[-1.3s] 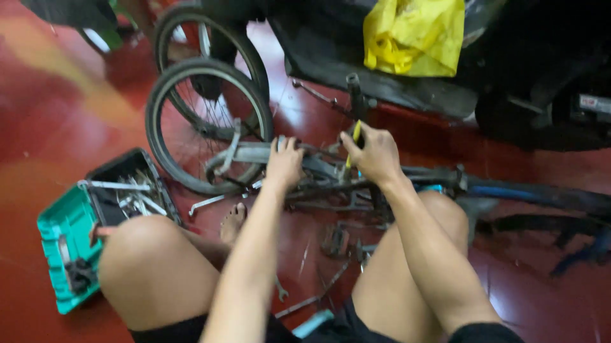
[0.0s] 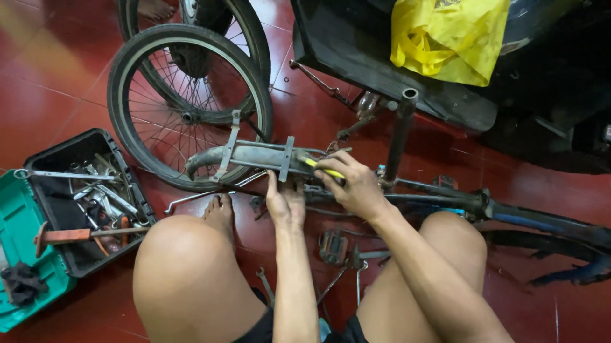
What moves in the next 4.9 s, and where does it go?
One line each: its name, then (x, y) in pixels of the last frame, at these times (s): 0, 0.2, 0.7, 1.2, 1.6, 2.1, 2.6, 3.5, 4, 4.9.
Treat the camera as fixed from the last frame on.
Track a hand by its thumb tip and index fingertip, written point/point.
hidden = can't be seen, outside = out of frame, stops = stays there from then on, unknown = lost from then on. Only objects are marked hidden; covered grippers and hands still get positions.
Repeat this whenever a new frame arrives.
yellow-handled brush: (321, 167) (319, 169) (330, 166) (322, 164) (331, 162) (336, 159) (315, 165) (340, 164) (337, 174) (351, 180)
blue bicycle frame with rear rack and fender: (412, 198) (412, 199) (402, 199) (401, 197) (402, 192) (400, 195) (401, 193) (399, 192) (403, 198) (403, 203)
left hand: (266, 167)/(277, 167) (274, 162)/(278, 164) (292, 161)/(293, 168) (313, 166)/(300, 169) (314, 164)/(301, 168) (313, 166)/(295, 172) (309, 168)/(297, 171) (308, 168)/(296, 172) (317, 168)/(311, 174) (327, 177)/(312, 181)
right hand: (321, 173)/(317, 165) (317, 175)/(315, 169) (322, 166)/(323, 164) (320, 172)/(318, 162) (323, 167)/(324, 162) (328, 166)/(328, 159) (317, 173)/(315, 166) (336, 170)/(336, 161) (334, 178)/(333, 170) (345, 182)/(346, 176)

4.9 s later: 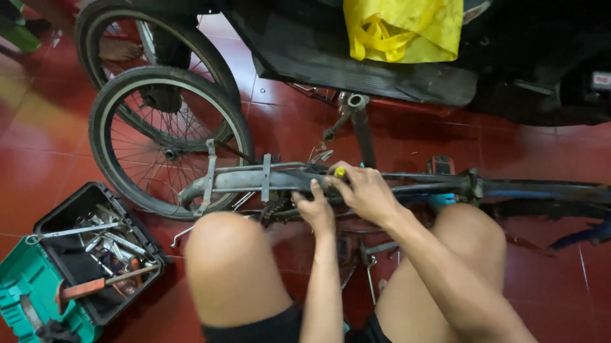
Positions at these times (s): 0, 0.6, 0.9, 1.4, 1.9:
yellow-handled brush: (337, 178) (343, 190) (349, 219) (359, 235) (364, 234)
blue bicycle frame with rear rack and fender: (401, 189) (405, 179) (397, 175) (409, 188) (415, 193)
left hand: (317, 177)/(305, 182) (299, 209)/(301, 208) (287, 213)/(289, 213) (288, 218)/(275, 218) (294, 217)/(283, 217)
right hand: (332, 182)/(331, 175) (338, 189)/(336, 181) (346, 214)/(343, 203) (355, 244)/(359, 241) (363, 242)/(364, 234)

